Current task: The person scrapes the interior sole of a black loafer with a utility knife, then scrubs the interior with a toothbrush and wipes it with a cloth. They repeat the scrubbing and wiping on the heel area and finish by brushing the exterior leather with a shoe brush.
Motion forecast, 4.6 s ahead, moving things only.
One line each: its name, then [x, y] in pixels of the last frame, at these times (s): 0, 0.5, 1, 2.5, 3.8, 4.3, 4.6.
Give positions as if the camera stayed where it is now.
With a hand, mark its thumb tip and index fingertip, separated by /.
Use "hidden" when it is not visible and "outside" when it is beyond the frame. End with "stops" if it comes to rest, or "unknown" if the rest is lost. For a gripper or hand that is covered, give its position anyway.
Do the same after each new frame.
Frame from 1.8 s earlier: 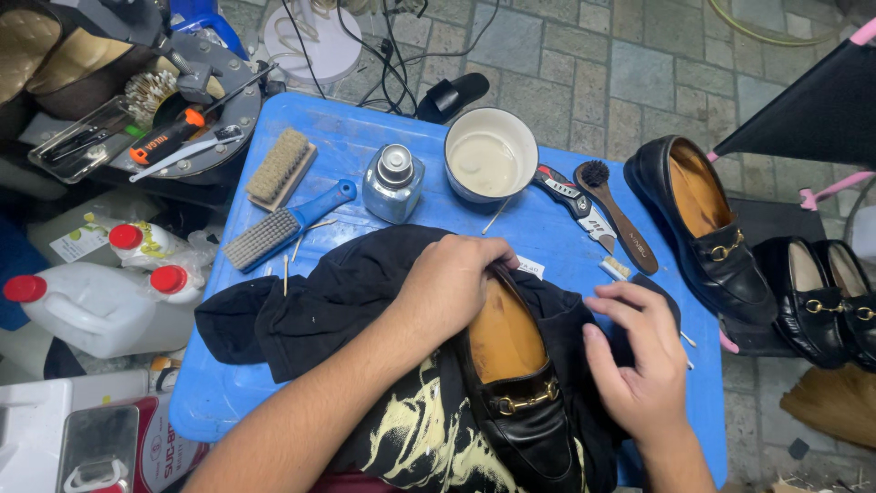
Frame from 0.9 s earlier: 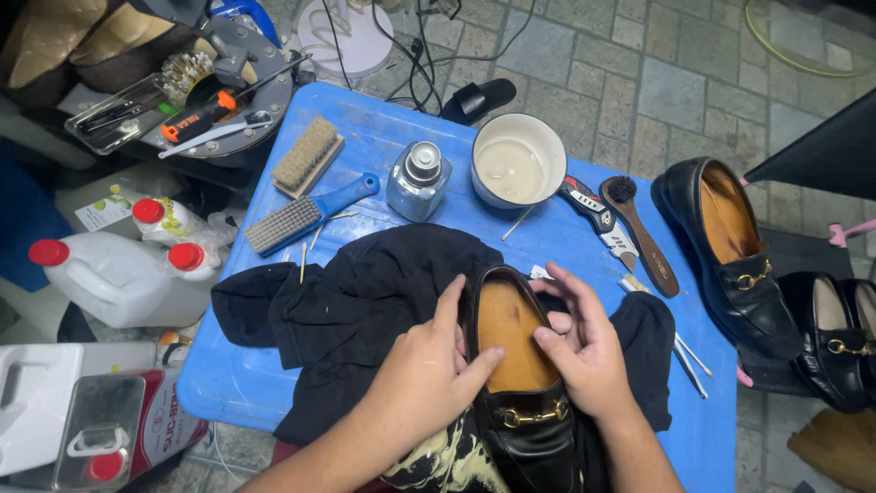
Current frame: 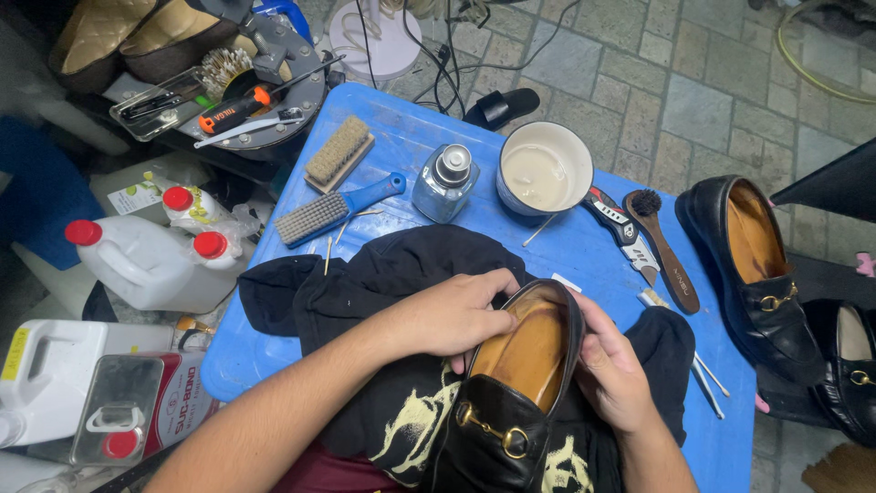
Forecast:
black leather loafer with gold buckle: [509, 397] [437, 371] [450, 369] [568, 239] [558, 255] [523, 254] [477, 265]
white toothbrush: [691, 351] [691, 351] [699, 314] [631, 316] [634, 324] [639, 336] [668, 310]
black cloth: [661, 356] [686, 351] [794, 433] stops
left hand: [507, 317]/[510, 305] [502, 299]/[502, 276] [408, 470]/[403, 321] [588, 254]/[610, 229] [555, 251]/[607, 190] [521, 247]/[532, 187] [442, 235]/[405, 159]
right hand: [592, 335]/[559, 294] [601, 334]/[609, 320] [695, 322]/[708, 327] [646, 368]/[629, 330] [631, 358]/[629, 325] [648, 350]/[650, 334] [673, 304]/[672, 293]

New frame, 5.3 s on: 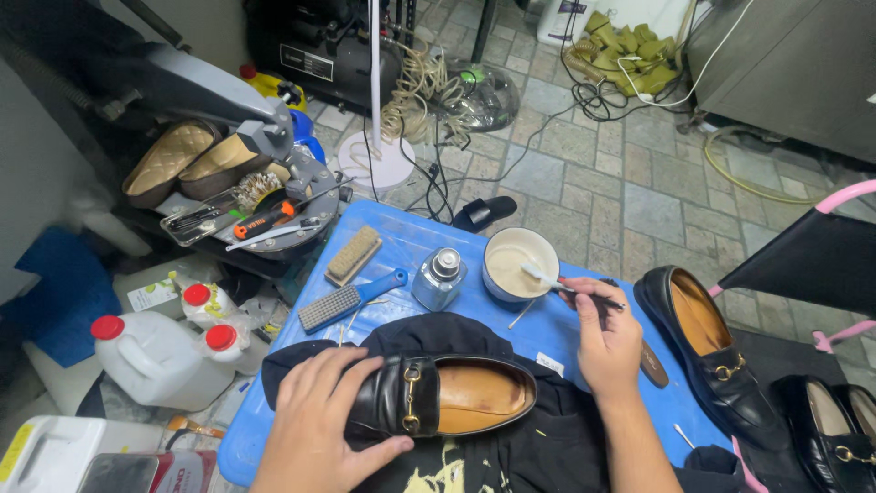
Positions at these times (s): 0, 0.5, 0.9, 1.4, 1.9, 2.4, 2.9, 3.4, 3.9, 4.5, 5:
black leather loafer with gold buckle: [431, 396] [443, 406] [461, 420] [463, 434] [465, 438] [466, 442] [468, 446] [469, 448] [468, 446] [465, 441] [452, 428]
white toothbrush: [569, 288] [608, 393] [588, 439] [580, 458] [595, 453] [594, 456] [601, 472] [587, 476] [580, 478] [611, 468] [547, 291]
left hand: [402, 445]/[371, 363] [416, 455]/[459, 349] [447, 432]/[482, 355] [480, 450]/[499, 380] [484, 450]/[497, 381] [482, 452]/[494, 389] [491, 457]/[502, 393] [491, 458]/[506, 392] [495, 459]/[505, 392] [484, 449]/[496, 389] [425, 456]/[471, 370]
right hand: [584, 299]/[582, 287] [653, 406]/[639, 398] [590, 463]/[592, 450] [594, 469]/[592, 462] [601, 479]/[601, 470] [600, 487]/[604, 485] [606, 489]/[611, 488] outside/[592, 489] outside [637, 489]/[635, 477] [559, 298]/[553, 290]

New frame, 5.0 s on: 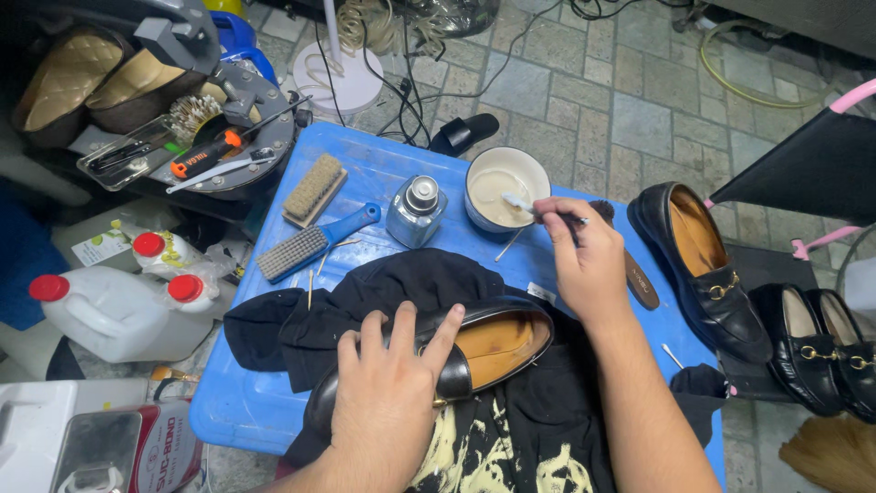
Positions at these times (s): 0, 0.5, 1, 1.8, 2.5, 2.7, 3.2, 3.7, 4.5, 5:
black leather loafer with gold buckle: [441, 359] [443, 359] [467, 377] [466, 377] [438, 330] [437, 325] [429, 328] [414, 320] [424, 348] [429, 348]
white toothbrush: [541, 212] [641, 287] [611, 383] [607, 393] [580, 344] [566, 329] [660, 339] [523, 386] stops
black cloth: [695, 397] [695, 397] [695, 397] [695, 397] [695, 397] [695, 397] [695, 397] [665, 387] [508, 352] [539, 366]
left hand: [414, 387]/[459, 300] [436, 379]/[472, 297] [498, 385]/[504, 321] [491, 385]/[506, 316] [426, 388]/[466, 281] [433, 384]/[465, 272] [421, 385]/[433, 272] [410, 376]/[400, 265] [408, 394]/[452, 301] [413, 384]/[451, 298]
right hand: [551, 221]/[545, 213] [717, 298]/[689, 298] [602, 411]/[599, 400] [617, 413]/[606, 408] [574, 366]/[564, 356] [560, 361]/[555, 346] [674, 371]/[661, 357] [651, 404]/[685, 378] [492, 399]/[492, 362] [531, 400]/[519, 342]

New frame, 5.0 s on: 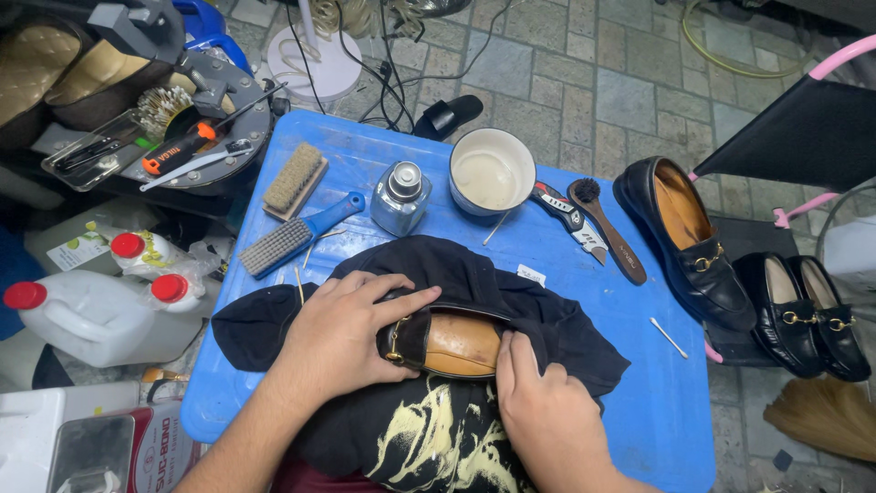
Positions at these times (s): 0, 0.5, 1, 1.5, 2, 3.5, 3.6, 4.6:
black leather loafer with gold buckle: [422, 340] [420, 342] [422, 341] [422, 342] [433, 340] [429, 307] [446, 301] [490, 301]
black cloth: [534, 353] [532, 362] [529, 349] [517, 354] [662, 367] [647, 369] [654, 373] [583, 325]
left hand: [406, 377]/[442, 288] [409, 381]/[440, 295] [407, 376]/[436, 288] [409, 381]/[438, 289] [412, 381]/[442, 289] [415, 370]/[408, 280] [424, 361]/[428, 274] [467, 344]/[507, 294]
right hand: [527, 386]/[513, 328] [543, 395]/[506, 369] [532, 399]/[506, 339] [522, 403]/[509, 347] [664, 382]/[667, 352] [648, 372]/[693, 349] [647, 379]/[681, 359] [543, 353]/[544, 315]

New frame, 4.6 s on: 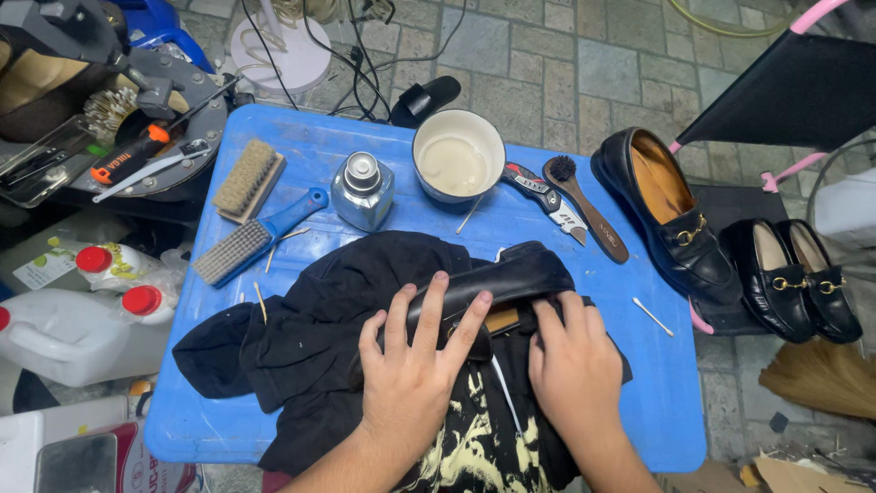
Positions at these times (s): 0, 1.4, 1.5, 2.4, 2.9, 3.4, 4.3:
black leather loafer with gold buckle: [465, 301] [425, 305] [436, 318] [432, 302] [470, 300] [474, 312] [482, 282]
white toothbrush: [505, 390] [500, 360] [516, 340] [563, 258] [610, 234] [605, 240] [578, 246]
black cloth: [568, 318] [645, 358] stops
left hand: [445, 346]/[483, 293] [421, 369]/[384, 264] [437, 364]/[423, 290] [389, 264]/[469, 304] [419, 314]/[450, 298] [505, 305]/[488, 238] [491, 352]/[520, 309]
right hand: [528, 349]/[527, 309] [503, 385]/[520, 378] [519, 377]/[536, 365] [573, 271]/[548, 245] [574, 250]/[581, 242] [565, 277]/[574, 249] [573, 266]/[564, 252]

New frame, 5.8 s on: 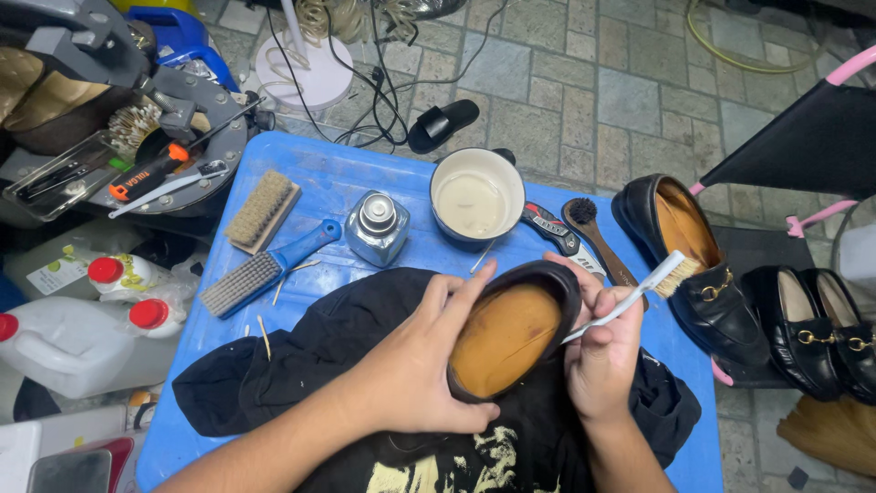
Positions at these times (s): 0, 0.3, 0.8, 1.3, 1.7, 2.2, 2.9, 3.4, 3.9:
black leather loafer with gold buckle: [495, 345] [477, 344] [488, 346] [487, 352] [490, 359] [487, 359] [500, 355] stops
white toothbrush: [624, 301] [611, 302] [622, 288] [599, 288] [604, 294] [601, 295] [619, 288] stops
left hand: [486, 418]/[480, 268] [453, 315]/[500, 290] [463, 296]/[494, 329] [497, 439]/[493, 402] [510, 447]/[502, 408] [510, 458]/[498, 411] [488, 433]/[439, 344] [486, 452]/[449, 340] [466, 452]/[436, 353]
right hand: [599, 333]/[598, 305] [565, 307]/[596, 301] [575, 298]/[589, 284] [567, 290]/[581, 293] [577, 292]/[587, 294] [577, 298]/[585, 300] [581, 319]/[588, 305] [591, 317]/[579, 300] [583, 317]/[578, 297]

